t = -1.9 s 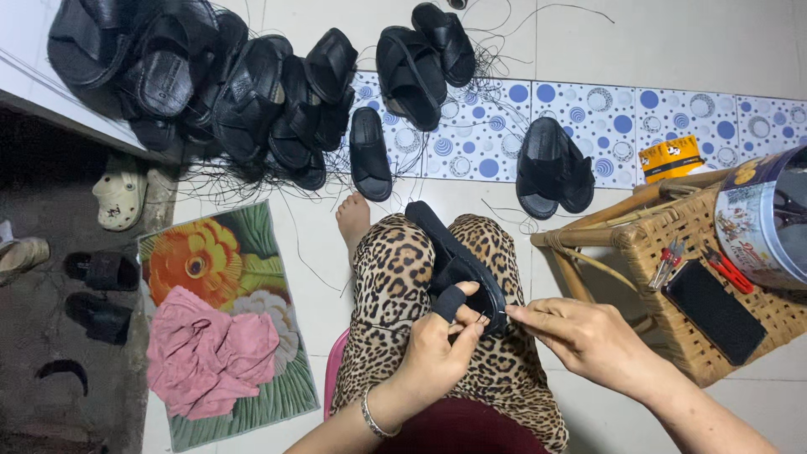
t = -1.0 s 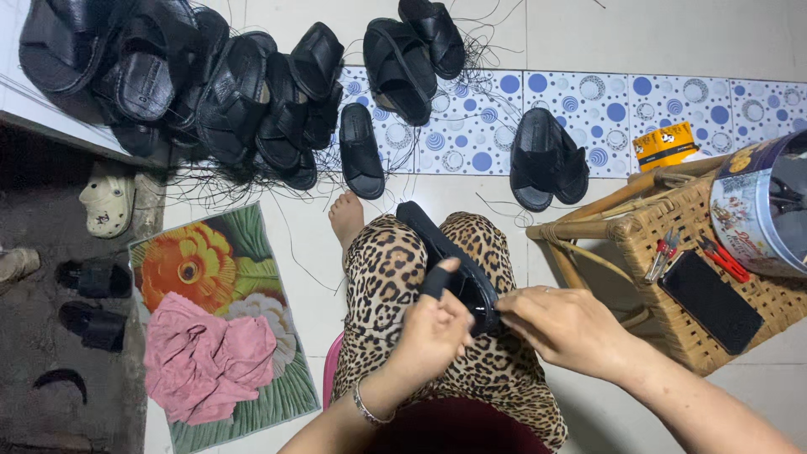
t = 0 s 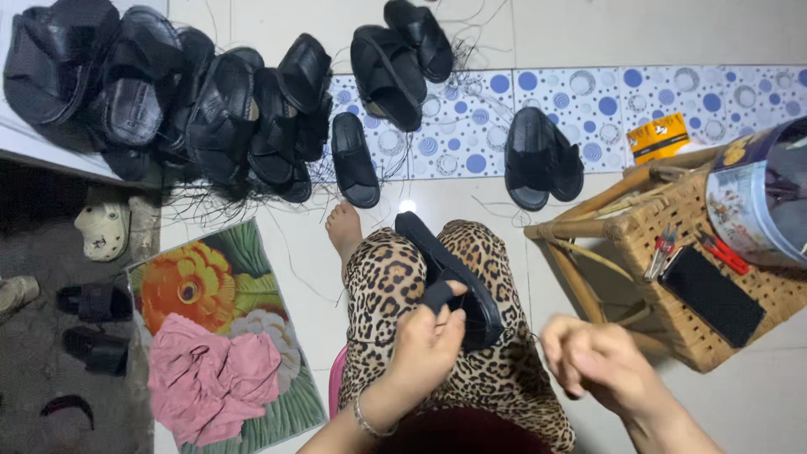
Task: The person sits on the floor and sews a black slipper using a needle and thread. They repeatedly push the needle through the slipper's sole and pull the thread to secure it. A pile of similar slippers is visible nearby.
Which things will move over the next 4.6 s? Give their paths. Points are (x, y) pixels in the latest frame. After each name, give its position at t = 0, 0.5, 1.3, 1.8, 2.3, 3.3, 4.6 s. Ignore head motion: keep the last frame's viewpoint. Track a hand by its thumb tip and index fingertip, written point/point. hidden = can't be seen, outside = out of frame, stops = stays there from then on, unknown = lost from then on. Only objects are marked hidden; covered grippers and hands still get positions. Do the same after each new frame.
sewing awl needle: (562, 357) (540, 359) (519, 324) hidden hidden (504, 320) (497, 318)
black sewing thread: (533, 337) (512, 343) (492, 318) (514, 313) (407, 316) (386, 321) hidden
left hand: (461, 314)/(465, 293) (462, 329)/(467, 315) (444, 333)/(472, 334) (448, 320)/(477, 335) (327, 268)/(347, 289) (309, 280)/(295, 275) (489, 339)/(463, 292)
right hand: (567, 348)/(571, 376) (519, 360)/(503, 355) (528, 320)/(516, 290) (559, 310)/(553, 274) (539, 303)/(534, 350) (534, 344)/(502, 313) (507, 329)/(503, 318)

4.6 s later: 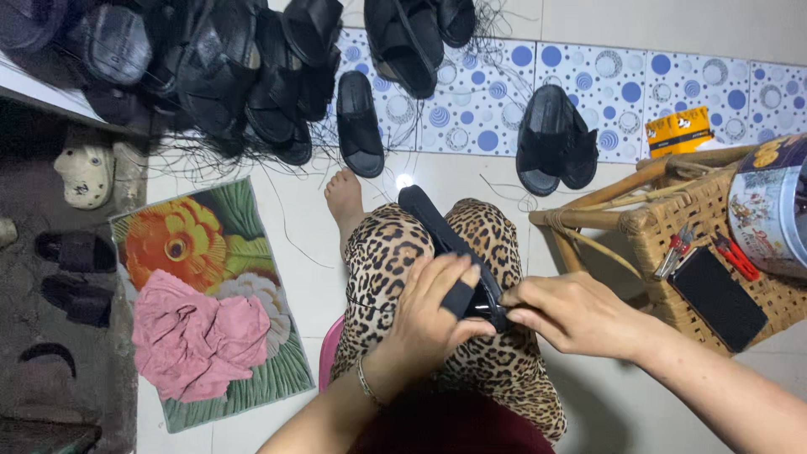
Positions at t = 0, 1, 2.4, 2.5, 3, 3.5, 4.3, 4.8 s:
sewing awl needle: (503, 306) (527, 311) (503, 307) (523, 315) (564, 317) (576, 336) (474, 360) hidden
black sewing thread: hidden (473, 319) (486, 310) (497, 313) (514, 310) (523, 320) (454, 343) (458, 324)
left hand: (495, 329)/(471, 277) (442, 310)/(444, 284) (483, 329)/(490, 302) (491, 331)/(495, 298) (480, 309)/(454, 341) (475, 300)/(447, 327) (447, 333)/(446, 345) (427, 373)/(386, 382)
right hand: (514, 319)/(509, 306) (547, 330)/(518, 307) (532, 327)/(510, 309) (561, 333)/(517, 313) (565, 321)/(551, 304) (555, 324)/(547, 336) (475, 363)/(462, 344) (740, 255)/(730, 251)

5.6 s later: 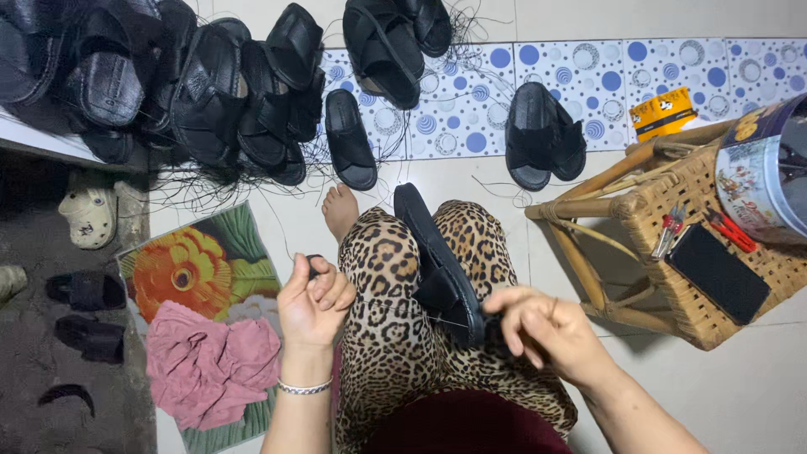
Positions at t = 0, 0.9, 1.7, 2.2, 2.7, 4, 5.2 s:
sewing awl needle: hidden (536, 309) (493, 316) (497, 317) (483, 312) (562, 313) (555, 300)
black sewing thread: (444, 322) (419, 312) (447, 321) hidden hidden (523, 312) (509, 297)
left hand: (298, 257)/(320, 267) (362, 270)/(378, 260) (396, 305)/(381, 279) (479, 339)/(456, 281) (466, 334)/(452, 278) (466, 319)/(459, 274) (443, 319)/(454, 307)
right hand: (518, 321)/(507, 338) (518, 282)/(506, 312) (521, 336)/(489, 313) (530, 334)/(494, 313) (495, 326)/(503, 313) (583, 327)/(550, 282) (539, 284)/(534, 288)

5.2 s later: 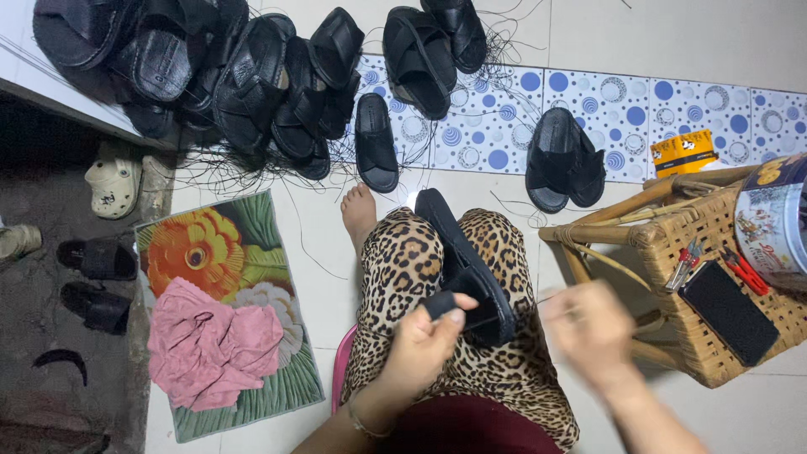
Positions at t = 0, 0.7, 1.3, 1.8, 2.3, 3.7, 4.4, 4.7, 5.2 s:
sewing awl needle: (574, 315) (512, 330) (540, 307) (577, 285) (512, 322) (522, 320) (512, 327) (501, 316) (503, 320)
black sewing thread: (530, 306) (486, 311) (428, 315) (438, 332) hidden hidden hidden hidden hidden
left hand: (463, 320)/(475, 310) (438, 308)/(461, 318) (362, 270)/(380, 293) (315, 310)/(324, 313) (444, 311)/(424, 278) (498, 346)/(474, 282) (497, 347)/(464, 313) (496, 343)/(455, 317) (469, 343)/(471, 339)
right hand: (560, 298)/(554, 301) (511, 341)/(507, 310) (538, 266)/(533, 302) (563, 292)/(556, 244) (539, 338)/(506, 316) (528, 328)/(507, 319) (527, 332)/(512, 323) (512, 324)/(501, 317) (508, 332)/(509, 314)

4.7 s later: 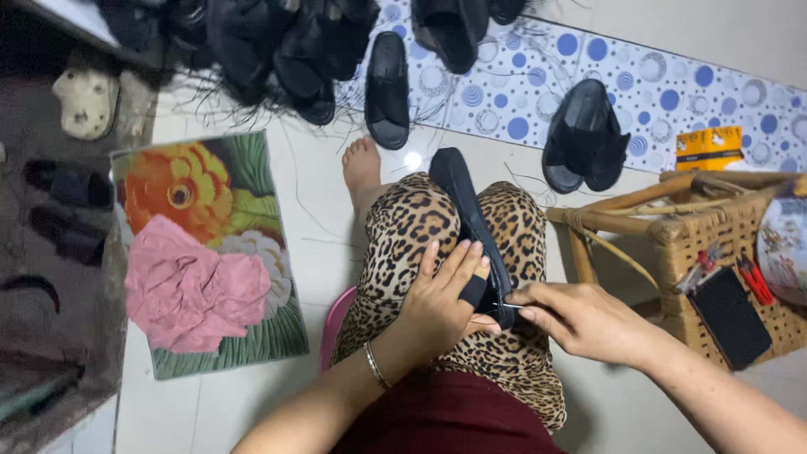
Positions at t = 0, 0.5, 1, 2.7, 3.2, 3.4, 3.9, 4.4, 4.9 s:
black cross-strap slipper: (474, 235) (480, 248) (479, 245) (481, 245) (481, 249) (490, 255) (504, 243) (505, 233) (504, 268)
sewing awl needle: (514, 305) (515, 309) (511, 308) hidden hidden (617, 327) (593, 314) (583, 302) (586, 337)
black sewing thread: hidden hidden (497, 309) hidden (605, 311) (549, 318) (600, 310) (591, 298) (562, 321)
left hand: (504, 332)/(465, 300) (480, 331)/(482, 327) (490, 312)/(475, 335) (528, 333)/(512, 268) (504, 344)/(483, 298) (478, 335)/(456, 344) (440, 325)/(436, 333) (386, 310)/(385, 312) (484, 388)/(469, 313)

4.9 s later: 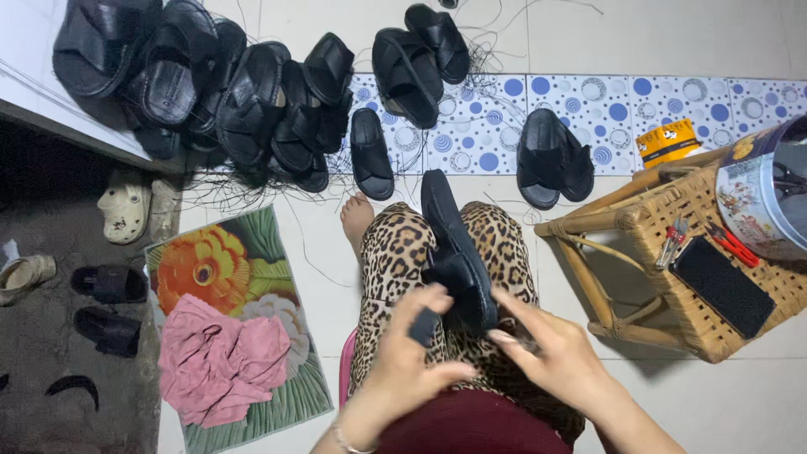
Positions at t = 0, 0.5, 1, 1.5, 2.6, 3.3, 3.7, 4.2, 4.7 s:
black cross-strap slipper: (458, 253) (456, 261) (456, 261) (456, 261) (456, 261) (456, 261) (447, 266) (441, 256) (434, 258)
sewing awl needle: (558, 310) (561, 342) (647, 287) (598, 290) (631, 293) (601, 302) hidden hidden hidden
black sewing thread: (531, 298) (503, 323) (537, 308) (508, 314) (407, 317) (331, 334) hidden hidden hidden
left hand: (467, 363)/(443, 302) (471, 346)/(455, 295) (267, 291)/(270, 281) (465, 342)/(445, 320) (402, 352)/(391, 309) (208, 369)/(188, 363) (458, 362)/(412, 362) (436, 342)/(396, 365) (443, 343)/(421, 359)
right hand: (495, 342)/(497, 289) (529, 345)/(525, 333) (622, 278)/(610, 251) (572, 291)/(573, 253) (629, 293)/(620, 255) (599, 299)/(591, 268) (484, 354)/(468, 321) (458, 347)/(441, 321) (459, 348)/(438, 324)

